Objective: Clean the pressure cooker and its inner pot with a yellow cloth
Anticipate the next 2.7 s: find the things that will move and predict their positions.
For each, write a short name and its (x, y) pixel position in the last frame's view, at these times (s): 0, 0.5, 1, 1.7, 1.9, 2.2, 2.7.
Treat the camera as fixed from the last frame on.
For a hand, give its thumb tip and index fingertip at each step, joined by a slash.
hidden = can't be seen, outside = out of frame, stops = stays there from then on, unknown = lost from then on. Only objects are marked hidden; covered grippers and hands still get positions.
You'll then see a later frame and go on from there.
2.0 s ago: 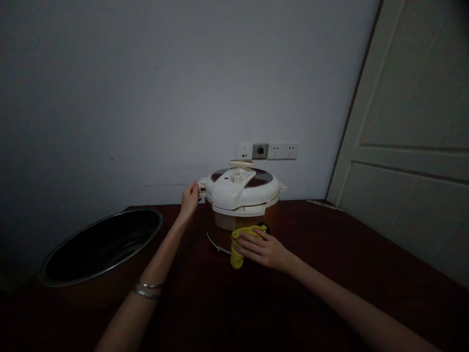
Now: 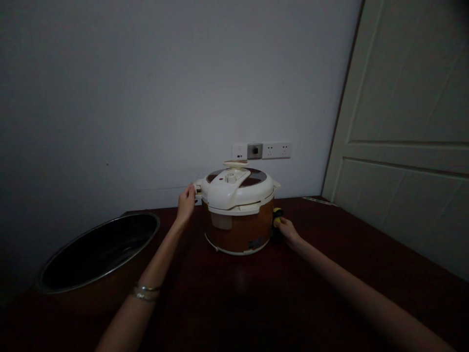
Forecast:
yellow cloth with black trim: (277, 220) (267, 255) (255, 291) hidden hidden hidden hidden
left hand: (195, 185)/(199, 186) (194, 186)/(198, 185) (192, 186)/(196, 184) (221, 154)/(223, 156) (225, 160)/(223, 163) (219, 165)/(215, 172) (206, 179)/(200, 191)
right hand: (274, 221)/(273, 219) (264, 251)/(263, 249) (278, 308)/(248, 282) (257, 217)/(247, 217) (257, 214)/(246, 215) (259, 218)/(248, 213) (264, 213)/(252, 211)

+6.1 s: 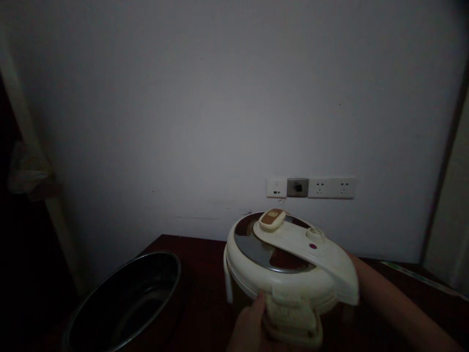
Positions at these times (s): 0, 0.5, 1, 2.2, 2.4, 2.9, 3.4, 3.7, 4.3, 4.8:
pressure cooker with white lid: (284, 279) (286, 279) (283, 286) stops
left hand: (267, 290)/(285, 293) (268, 292)/(291, 304) (272, 319)/(287, 307) (212, 283)/(209, 279) (215, 286)/(215, 281) (217, 275)/(220, 263) (230, 278)/(230, 266) (226, 277)/(231, 267) (223, 276)/(229, 264) (222, 276)/(228, 264)

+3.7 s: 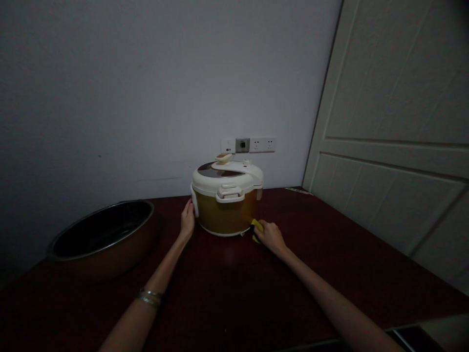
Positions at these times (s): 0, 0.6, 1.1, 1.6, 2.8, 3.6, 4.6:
yellow cloth with black trim: (256, 230) (239, 238) (214, 217) (204, 220) (222, 226) (241, 213) (237, 228)
right hand: (256, 227)/(256, 228) (242, 240)/(237, 238) (208, 230)/(203, 225) (201, 229)/(197, 225) (225, 239)/(217, 237) (243, 218)/(232, 214) (239, 237)/(228, 234)

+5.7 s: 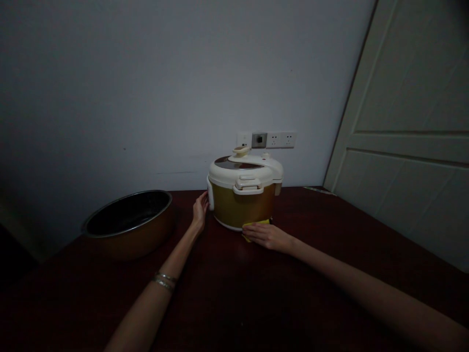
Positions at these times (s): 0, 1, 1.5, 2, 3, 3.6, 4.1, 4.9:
yellow cloth with black trim: (255, 229) (265, 185) (269, 185) (274, 188) (281, 173) (283, 179) (265, 185) (259, 183)
left hand: (201, 197)/(208, 191) (234, 177)/(239, 174) (250, 195)/(255, 175) (247, 191)/(255, 177) (247, 192)/(254, 178) (247, 190)/(253, 179) (241, 194)/(246, 169) (242, 193)/(245, 174)
right hand: (254, 241)/(244, 238) (264, 192)/(269, 175) (271, 195)/(269, 181) (274, 194)/(271, 183) (279, 162)/(274, 166) (285, 174)/(277, 176) (264, 190)/(268, 172) (258, 193)/(256, 177)

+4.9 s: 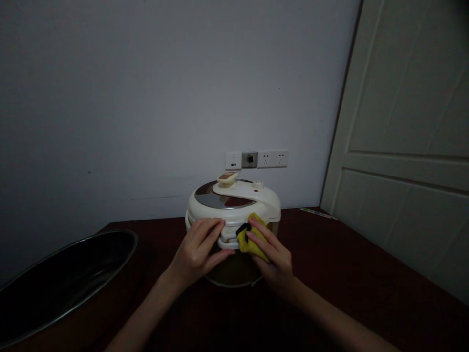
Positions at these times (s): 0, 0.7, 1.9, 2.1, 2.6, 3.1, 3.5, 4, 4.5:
yellow cloth with black trim: (253, 238) (258, 250) (175, 217) (187, 217) (208, 252) (240, 218) (215, 224) (237, 216) (236, 216)
left hand: (229, 249)/(232, 225) (230, 249)/(230, 225) (174, 212)/(172, 205) (188, 219)/(189, 212) (206, 263)/(211, 244) (251, 230)/(258, 211) (211, 235)/(229, 222) (244, 226)/(259, 217) (245, 228)/(261, 221)
right hand: (252, 249)/(248, 233) (259, 256)/(255, 240) (276, 210)/(279, 192) (277, 208)/(277, 199) stops

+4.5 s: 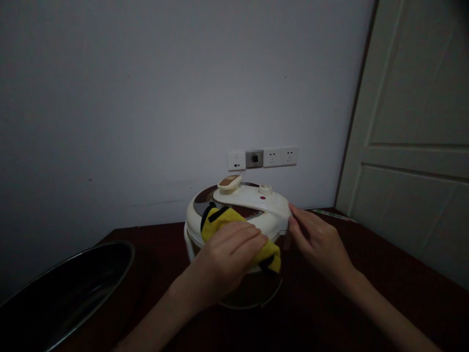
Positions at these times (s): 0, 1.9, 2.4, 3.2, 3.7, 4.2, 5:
yellow cloth with black trim: (238, 235) (236, 325) (294, 233) (266, 247) (226, 240) (231, 250) (275, 247)
right hand: (291, 221)/(284, 207) outside/(232, 299) (301, 246)/(284, 225) (275, 260)/(251, 244) (239, 258)/(213, 246) (248, 270)/(218, 264) (274, 252)/(263, 234)

